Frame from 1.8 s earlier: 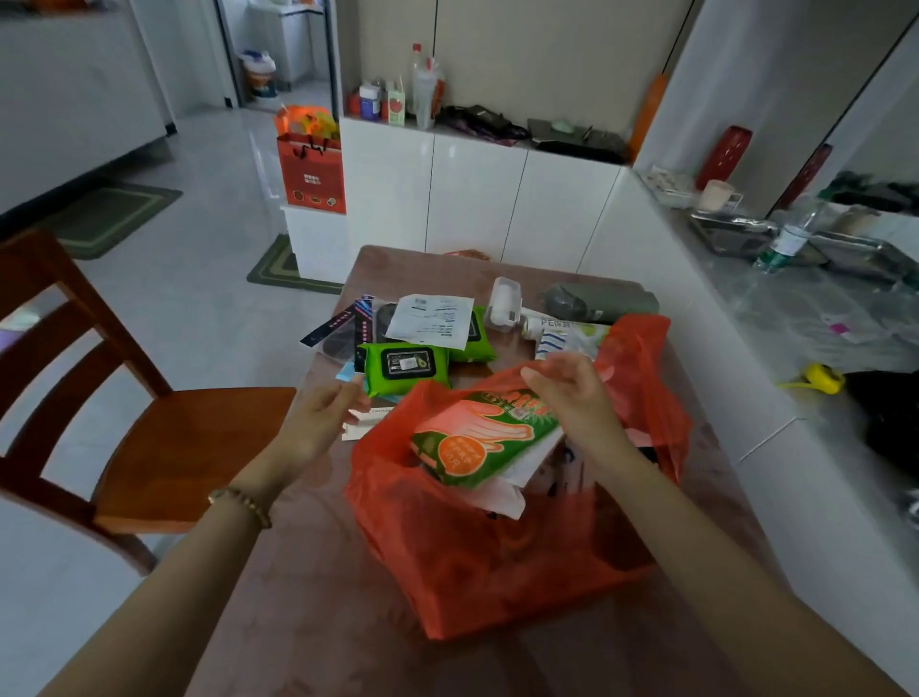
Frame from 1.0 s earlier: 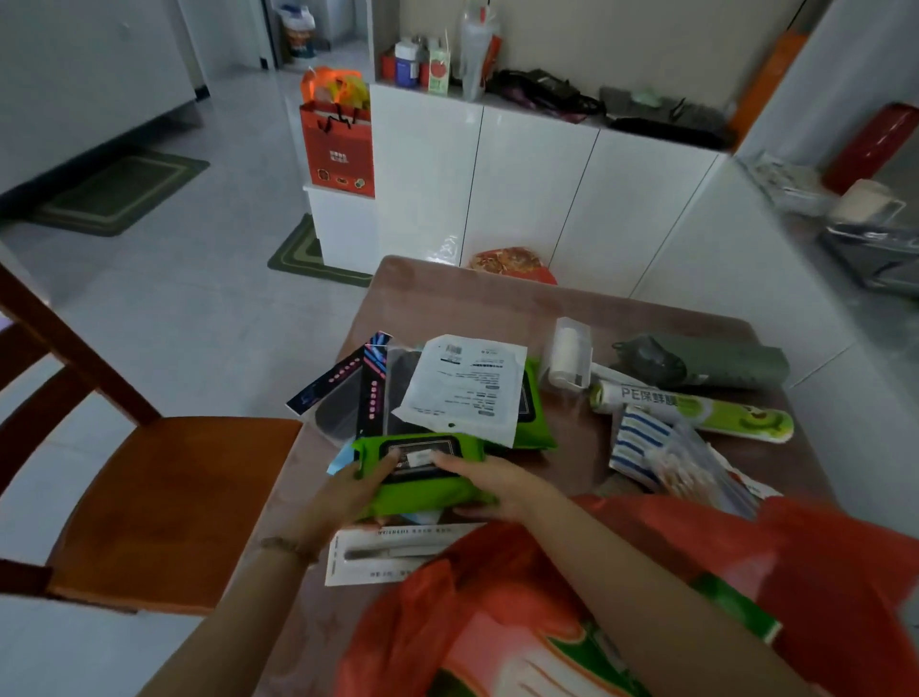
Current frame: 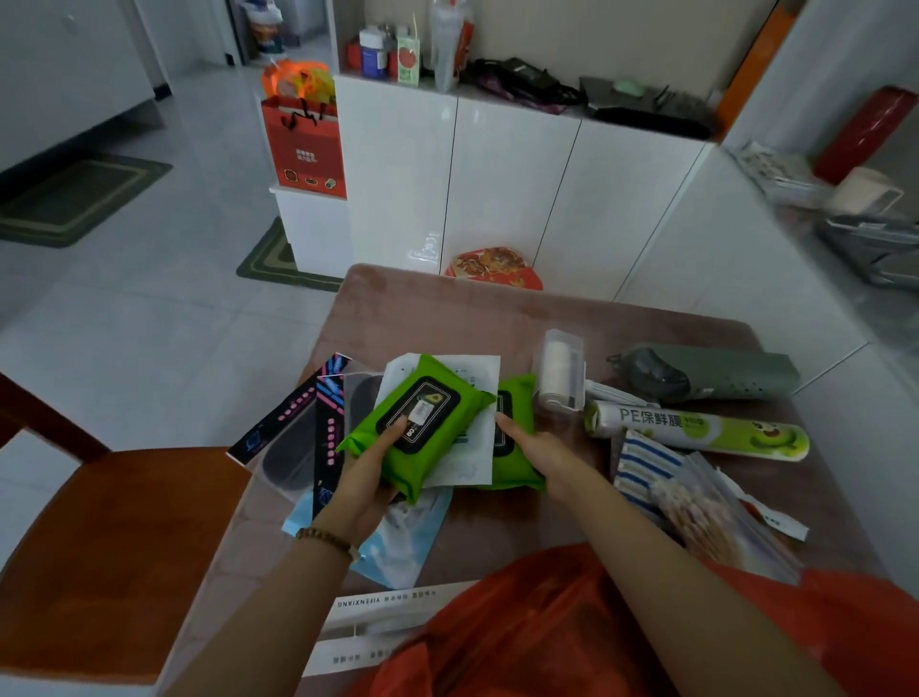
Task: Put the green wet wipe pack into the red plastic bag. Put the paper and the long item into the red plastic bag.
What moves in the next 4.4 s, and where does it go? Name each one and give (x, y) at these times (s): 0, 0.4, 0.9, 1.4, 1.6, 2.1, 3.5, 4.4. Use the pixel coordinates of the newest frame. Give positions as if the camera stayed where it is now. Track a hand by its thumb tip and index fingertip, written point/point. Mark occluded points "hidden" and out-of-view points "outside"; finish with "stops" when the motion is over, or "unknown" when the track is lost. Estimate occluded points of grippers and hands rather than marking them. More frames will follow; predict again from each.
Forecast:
red plastic bag: (603, 639) (603, 639) (603, 639) (603, 639) (603, 639) outside outside (575, 674)
green wet wipe pack: (419, 420) (441, 397) outside outside outside outside outside outside
green wet wipe pack: (510, 434) (599, 408) outside outside outside outside (584, 690) outside
left hand: (408, 425)/(406, 413) (424, 414)/(431, 382) outside outside outside unknown
right hand: (486, 414)/(498, 436) (629, 410)/(577, 396) unknown

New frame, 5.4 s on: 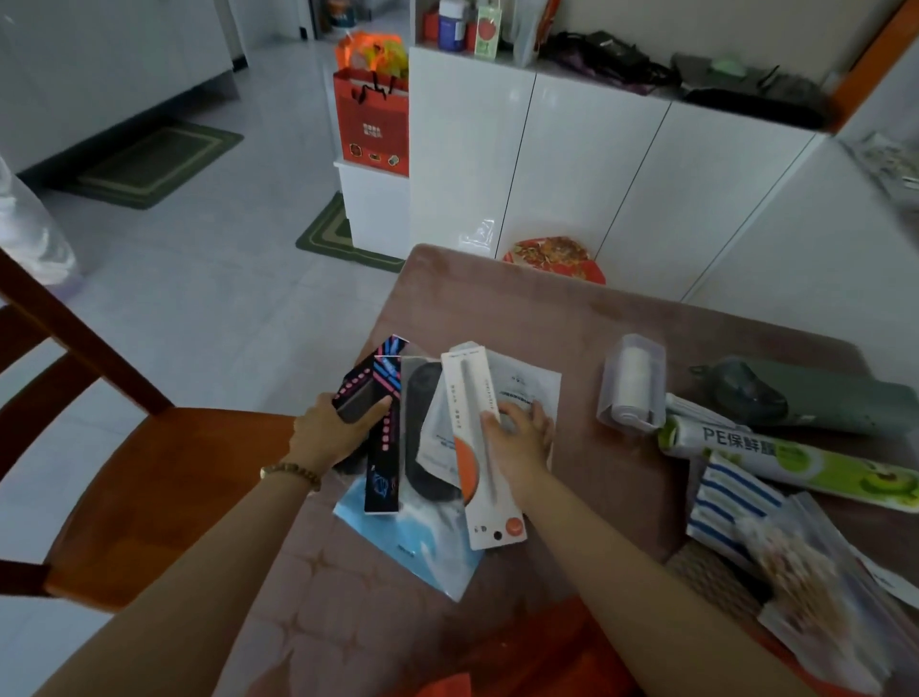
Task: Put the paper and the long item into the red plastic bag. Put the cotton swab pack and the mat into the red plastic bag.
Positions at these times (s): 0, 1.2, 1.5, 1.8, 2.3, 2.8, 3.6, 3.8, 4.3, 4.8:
red plastic bag: (574, 661) (574, 661) (574, 661) (574, 661) outside outside outside (606, 678) stops
long white carded tool package: (481, 446) (427, 451) (516, 426) outside hidden outside hidden hidden hidden hidden
stack of flat paper packets: (438, 438) (436, 435) (511, 414) (770, 658) outside outside outside stops
cotton swab pack: (811, 582) (811, 582) (811, 582) (811, 582) (811, 582) (811, 582) (811, 582) (811, 582) (839, 577) (835, 514)
woven beige scouring mat: (711, 578) (711, 578) (711, 578) (711, 578) (711, 578) (711, 578) (711, 578) (711, 578) (711, 578) (739, 607)
left hand: (394, 401)/(351, 412) (400, 429)/(389, 403) (459, 409)/(451, 357) unknown
right hand: (482, 411)/(482, 402) (432, 442)/(437, 426) (540, 427)/(531, 391) outside unknown

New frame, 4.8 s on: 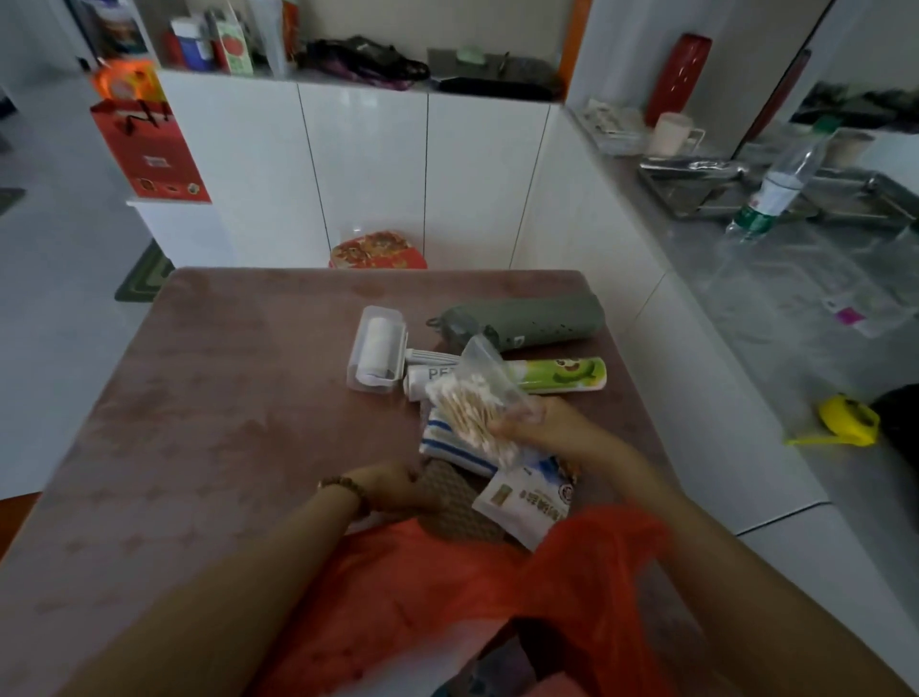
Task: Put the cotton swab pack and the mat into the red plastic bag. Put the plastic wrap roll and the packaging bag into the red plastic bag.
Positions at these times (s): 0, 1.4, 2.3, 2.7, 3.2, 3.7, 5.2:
red plastic bag: (467, 611) (467, 611) (376, 638) outside (345, 695) (407, 559) (407, 559)
cotton swab pack: (474, 405) (444, 319) hidden hidden outside outside hidden
woven beige scouring mat: (457, 503) (249, 402) outside hidden outside outside outside
blue striped sponge cloth: (457, 443) (476, 384) outside outside outside outside outside
small white printed pouch: (528, 496) (528, 496) (528, 496) (528, 496) (528, 496) (528, 496) (587, 397)
left hand: (442, 503)/(430, 499) (223, 334)/(279, 342) unknown
right hand: (489, 424)/(499, 434) (456, 308)/(445, 310) outside/(622, 615) unknown

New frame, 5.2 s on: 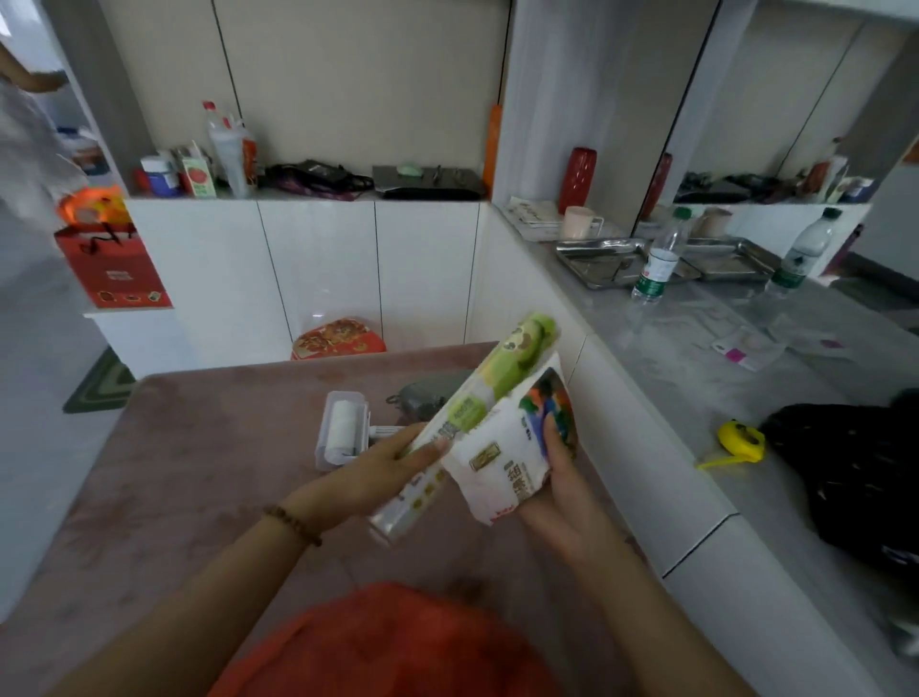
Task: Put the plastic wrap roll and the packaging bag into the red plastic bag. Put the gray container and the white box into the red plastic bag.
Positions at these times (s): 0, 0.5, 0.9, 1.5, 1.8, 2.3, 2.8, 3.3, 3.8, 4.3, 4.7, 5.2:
red plastic bag: (388, 647) (388, 647) (388, 647) outside outside outside (407, 669) stops
plastic wrap roll: (462, 428) outside hidden hidden outside outside stops
small white printed pouch: (510, 446) outside hidden outside outside outside outside stops
white lint roller in clear case: (343, 430) (343, 430) (343, 430) (343, 430) (343, 430) (343, 430) (343, 430) (343, 430) (346, 426) (286, 364) hidden hidden
gray perforated container: (431, 398) (431, 398) (431, 398) (431, 398) (431, 398) (431, 398) (431, 398) (431, 398) (465, 393) (378, 364) hidden hidden
left hand: (443, 442)/(454, 443) outside outside unknown
right hand: (538, 422)/(491, 410) (583, 626)/(413, 672) unknown

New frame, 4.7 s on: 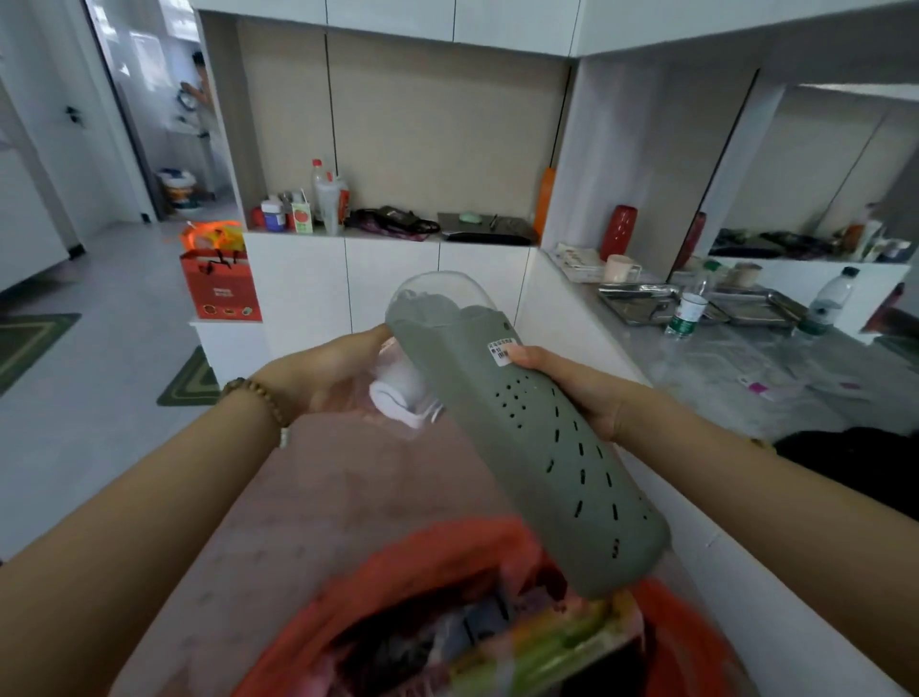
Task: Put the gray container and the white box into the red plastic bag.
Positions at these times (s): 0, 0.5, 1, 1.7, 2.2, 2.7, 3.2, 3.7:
red plastic bag: (481, 625) (481, 625) (412, 691) (417, 656) (439, 667) (430, 593) (444, 570) (437, 577)
gray perforated container: (524, 431) outside hidden outside outside stops
left hand: (412, 314)/(431, 366) outside/(278, 608) outside outside outside (239, 430)/(236, 475) (336, 430)/(361, 422) (331, 532)/(313, 576)
right hand: (521, 364)/(481, 399) outside outside outside/(377, 620) (632, 634)/(675, 616) (716, 416)/(753, 445) (587, 463)/(590, 467) (551, 575)/(577, 566)

